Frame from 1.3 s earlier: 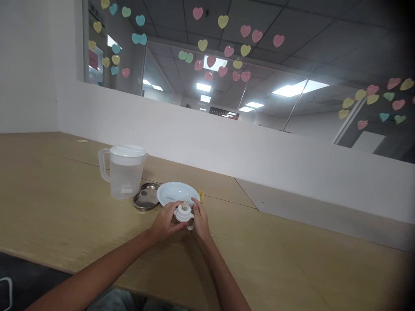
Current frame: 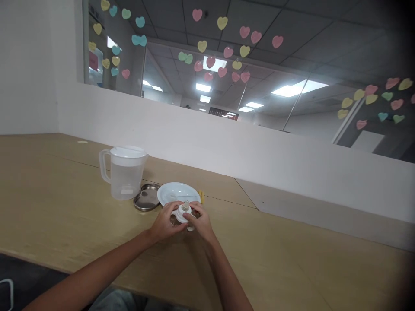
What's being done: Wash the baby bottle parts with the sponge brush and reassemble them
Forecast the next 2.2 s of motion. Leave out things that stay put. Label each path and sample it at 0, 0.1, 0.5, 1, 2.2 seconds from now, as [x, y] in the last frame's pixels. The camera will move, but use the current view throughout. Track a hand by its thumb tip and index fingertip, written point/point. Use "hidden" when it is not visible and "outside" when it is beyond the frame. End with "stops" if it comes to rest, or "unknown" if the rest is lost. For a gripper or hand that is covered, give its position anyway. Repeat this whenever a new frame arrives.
white collar with nipple: [185, 210] [185, 209] [190, 207] [203, 197] [210, 196]
right hand: [183, 214]/[185, 205] [185, 213]/[188, 201] [196, 206]/[196, 199] [203, 200]/[200, 196] [210, 199]/[210, 195]

